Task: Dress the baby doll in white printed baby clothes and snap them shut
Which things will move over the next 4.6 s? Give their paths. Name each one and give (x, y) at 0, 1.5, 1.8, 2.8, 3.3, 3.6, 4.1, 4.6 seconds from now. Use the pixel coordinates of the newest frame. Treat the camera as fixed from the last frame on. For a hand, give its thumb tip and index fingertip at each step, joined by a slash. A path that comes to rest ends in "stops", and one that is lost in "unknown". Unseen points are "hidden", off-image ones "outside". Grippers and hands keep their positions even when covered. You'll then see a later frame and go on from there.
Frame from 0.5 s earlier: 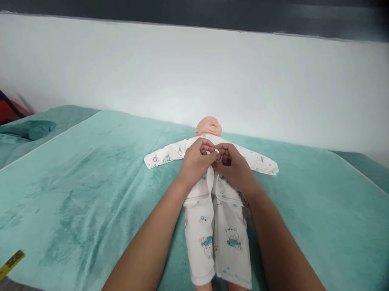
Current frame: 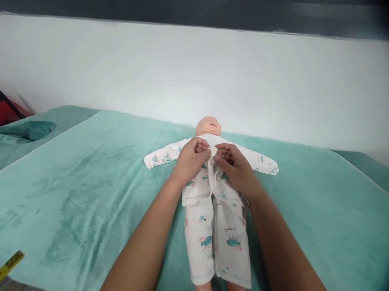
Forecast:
white printed baby shirt: (210, 172) (211, 175) (211, 175) (211, 177) (212, 174) (213, 174) (211, 164) (211, 165)
left hand: (209, 152)/(209, 148) (219, 164)/(218, 165) (220, 165)/(215, 167) (217, 166)/(215, 162) (215, 167)/(218, 164) (212, 164)/(212, 165) (199, 151)/(199, 151) (194, 147)/(194, 149)
right hand: (215, 158)/(216, 149) (220, 167)/(221, 165) (218, 170)/(221, 165) (217, 171)/(217, 162) (227, 164)/(226, 162) (227, 163)/(226, 163) (215, 198)/(206, 196) (210, 195)/(206, 201)

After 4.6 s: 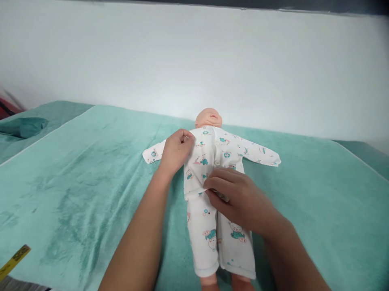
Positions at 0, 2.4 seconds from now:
right hand: (213, 189)/(209, 196) (276, 204)/(271, 194)

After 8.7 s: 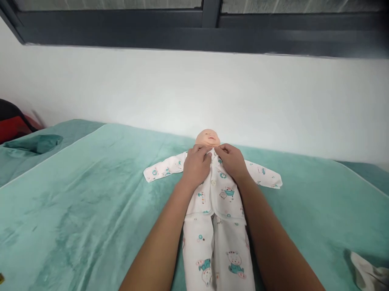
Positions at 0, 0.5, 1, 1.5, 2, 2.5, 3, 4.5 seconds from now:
white printed baby shirt: (214, 182) (216, 183) (215, 183) (216, 184) (216, 189) (216, 187) (217, 188) (245, 171)
left hand: (209, 154)/(214, 149) (211, 164)/(219, 162) (213, 164)/(218, 165) (217, 168)/(215, 163) (216, 188)/(218, 187) (216, 182)/(218, 182) (221, 180)/(212, 181) (185, 162)/(192, 153)
right hand: (216, 148)/(217, 154) (226, 162)/(222, 157) (223, 162)/(221, 168) (227, 161)/(226, 171) (226, 184)/(221, 185) (224, 176)/(226, 175) (224, 173)/(224, 173) (210, 175)/(207, 159)

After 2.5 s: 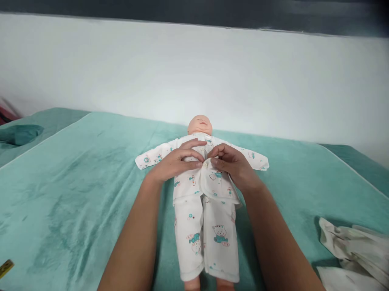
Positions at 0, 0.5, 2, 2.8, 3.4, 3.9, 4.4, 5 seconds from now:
baby doll: (200, 129) (200, 129) (200, 129) (198, 129) (206, 129) (217, 123) (225, 122) (215, 129)
white printed baby shirt: (205, 171) (206, 172) (233, 156) (170, 186) (170, 187) (174, 179) (176, 180) (170, 176)
left hand: (204, 166)/(206, 166) (209, 164)/(200, 166) (175, 149)/(182, 141) (171, 154)/(174, 144) (171, 150)/(174, 141) (163, 151)/(166, 145) (161, 159)/(168, 152) (157, 147)/(155, 140)
right hand: (211, 160)/(213, 159) (211, 157)/(212, 158) (199, 160)/(196, 145) (179, 156)/(178, 154) (181, 149)/(183, 144) (194, 142)/(189, 140) (203, 140)/(196, 139) (190, 145)/(187, 145)

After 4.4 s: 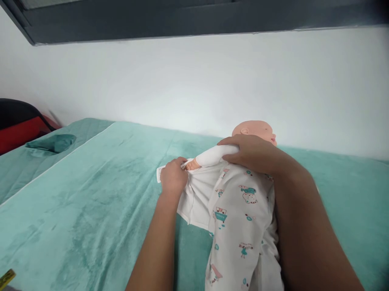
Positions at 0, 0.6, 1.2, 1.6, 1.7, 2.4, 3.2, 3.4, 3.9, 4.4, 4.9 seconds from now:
baby doll: (255, 134) (241, 141) (237, 143) (240, 137) (238, 137) (239, 143) stops
white printed baby shirt: (196, 196) (192, 193) (313, 198) stops
left hand: (181, 172)/(187, 163) (179, 160)/(176, 152) (171, 165)/(163, 157) (165, 167)/(156, 161) (165, 167)/(157, 160) (216, 157)/(216, 153) (243, 175)/(237, 172) (242, 175)/(234, 172) (235, 177)/(229, 178) (235, 185)/(229, 189) (235, 182)/(231, 187)
right hand: (230, 155)/(220, 154) (214, 160)/(210, 159) (208, 160)/(197, 157) (220, 151)/(212, 152) (226, 152)/(220, 153) (253, 168)/(256, 161) (240, 172)/(243, 162) (238, 172)/(241, 163) (237, 174)/(235, 163) (232, 180)/(235, 157) (233, 179)/(239, 152)

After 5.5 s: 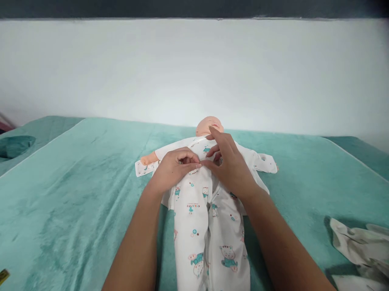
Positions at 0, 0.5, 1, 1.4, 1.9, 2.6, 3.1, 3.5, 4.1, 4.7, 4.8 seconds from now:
baby doll: (208, 129) (208, 129) (208, 129) (208, 129) (211, 128) (198, 129) (194, 130) (180, 123) (191, 131) stops
white printed baby shirt: (254, 166) (254, 166) (254, 166) (250, 192) (250, 190) (243, 176) (243, 177) (239, 176) (251, 175) stops
white printed baby pants: (209, 215) (209, 215) (209, 215) (209, 215) (209, 215) (209, 215) (209, 215) (209, 215) (200, 208) (199, 221) (199, 225)
left hand: (202, 164)/(199, 167) (205, 171)/(199, 175) (198, 154)/(195, 159) (206, 148)/(209, 153) (230, 149)/(228, 150) (227, 153)/(224, 145) (225, 152)/(226, 149) (214, 138)/(219, 133) (182, 140)/(182, 139) (187, 149)/(182, 157) (188, 150)/(183, 157)
right hand: (207, 161)/(206, 128) (203, 164)/(211, 125) (223, 145)/(224, 129) (236, 154)/(228, 143) (236, 151)/(229, 143) (247, 153)/(240, 141) (246, 154)/(239, 143) (254, 151)/(253, 144) (208, 148)/(205, 142) (203, 155)/(212, 157) (206, 155)/(217, 160)

